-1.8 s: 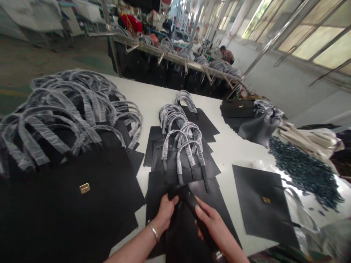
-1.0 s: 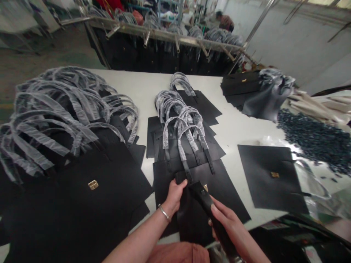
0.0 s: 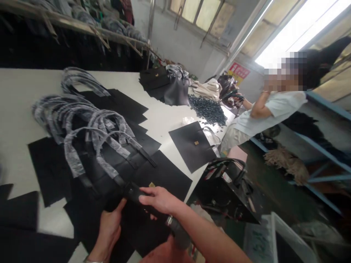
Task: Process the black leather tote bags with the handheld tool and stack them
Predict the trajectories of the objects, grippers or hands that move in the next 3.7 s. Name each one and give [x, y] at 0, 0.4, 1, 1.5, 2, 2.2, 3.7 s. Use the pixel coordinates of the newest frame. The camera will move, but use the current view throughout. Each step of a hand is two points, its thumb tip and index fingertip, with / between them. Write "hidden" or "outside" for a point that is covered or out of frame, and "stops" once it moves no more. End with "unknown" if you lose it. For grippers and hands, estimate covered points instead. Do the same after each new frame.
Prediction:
black handheld trimmer tool: [147, 202] [161, 189] [169, 188] [157, 202] [151, 204] [149, 199] [148, 207]
black leather tote panel with gold clasp: [145, 201] [145, 202] [135, 180] [139, 171] [143, 172] [143, 173] [141, 170]
left hand: [124, 197]/[121, 194] [128, 190]/[124, 188] [112, 182]/[104, 180] [105, 191]/[112, 189] [120, 189]/[120, 191] stops
right hand: [135, 198]/[134, 188] [155, 180]/[155, 173] [165, 182]/[166, 175] [151, 195]/[149, 188] [144, 195]/[142, 190] [143, 187]/[142, 182] [139, 194]/[139, 189]

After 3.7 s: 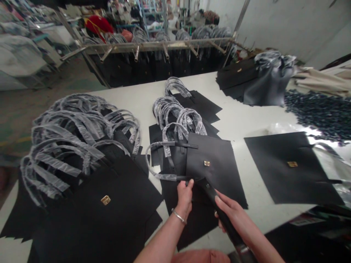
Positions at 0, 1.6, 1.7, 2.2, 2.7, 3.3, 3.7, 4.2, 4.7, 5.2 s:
black handheld trimmer tool: [220, 210] [224, 198] [227, 198] [238, 199] [238, 227] [207, 232] [208, 231] [204, 227] [211, 220] [260, 221]
black leather tote panel with gold clasp: [214, 169] [216, 178] [215, 177] [215, 179] [215, 180] [220, 182] stops
left hand: [194, 179]/[193, 180] [197, 188]/[195, 181] [197, 190]/[195, 182] [191, 187]/[191, 187] [189, 180]/[192, 187] [193, 191]/[187, 196] [194, 190]/[187, 195] [193, 190]/[187, 195] [192, 190]/[190, 196] [199, 186]/[198, 190]

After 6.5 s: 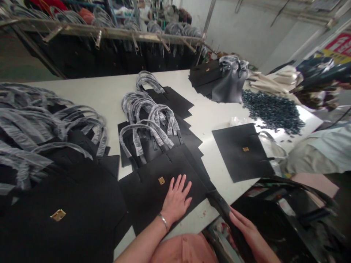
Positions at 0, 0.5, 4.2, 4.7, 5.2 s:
black handheld trimmer tool: [228, 217] [232, 216] hidden [196, 178] [189, 165]
black leather tote panel with gold clasp: [165, 191] [165, 192] [36, 243] stops
left hand: [191, 198]/[192, 183] [192, 198]/[192, 184] [15, 205]/outside [114, 180]/[114, 168] [170, 176]/[171, 166]

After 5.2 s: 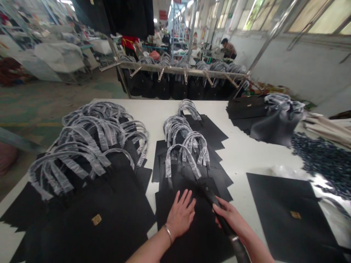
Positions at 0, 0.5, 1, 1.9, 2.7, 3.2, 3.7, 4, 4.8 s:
black handheld trimmer tool: [218, 210] [227, 203] [226, 191] [197, 214] [180, 215] [179, 212] [190, 211] [188, 209] [194, 212]
black leather tote panel with gold clasp: [195, 223] [195, 223] [195, 223] [195, 223] [195, 223] [195, 223] [188, 215] [187, 215] [193, 217]
left hand: [194, 212]/[196, 200] [194, 213]/[197, 201] [194, 212]/[197, 200] [210, 233]/[213, 222] unknown
right hand: [211, 203]/[210, 196] [220, 190]/[219, 189] [219, 179]/[219, 181] [195, 215]/[193, 204] [176, 215]/[178, 200] [178, 217]/[179, 203] [185, 215]/[191, 201] [183, 213]/[188, 200] [189, 211]/[193, 201]

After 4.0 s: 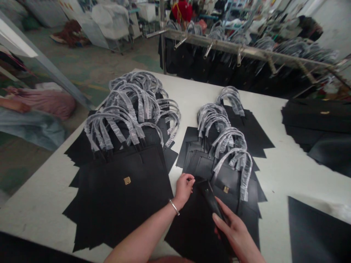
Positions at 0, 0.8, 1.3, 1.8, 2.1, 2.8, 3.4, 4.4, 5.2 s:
black handheld trimmer tool: [215, 209] [222, 215] [218, 204] [225, 205] [229, 213] outside outside outside [276, 249]
black leather tote panel with gold clasp: [215, 216] [221, 221] [222, 220] [222, 224] [225, 229] [223, 247] [221, 243] outside [218, 236]
left hand: [194, 180]/[193, 179] [201, 190]/[200, 186] [202, 189]/[201, 187] [203, 190]/[201, 187] [201, 190]/[199, 187] [195, 198]/[192, 199] [195, 199]/[193, 199] [274, 256]/[270, 248] [230, 253]/[239, 241]
right hand: [213, 213]/[214, 198] [220, 213]/[219, 201] [218, 205]/[219, 194] [225, 204]/[224, 193] [232, 213]/[228, 198] outside outside outside [283, 247]/[273, 232]

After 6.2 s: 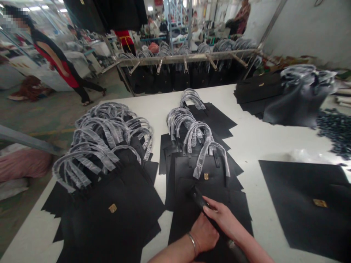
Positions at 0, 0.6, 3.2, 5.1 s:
black leather tote panel with gold clasp: [210, 223] [208, 206] [93, 213] [101, 186]
left hand: [223, 234]/[226, 224] [183, 191]/[179, 183] [94, 210]/[81, 203] [197, 163]/[197, 155]

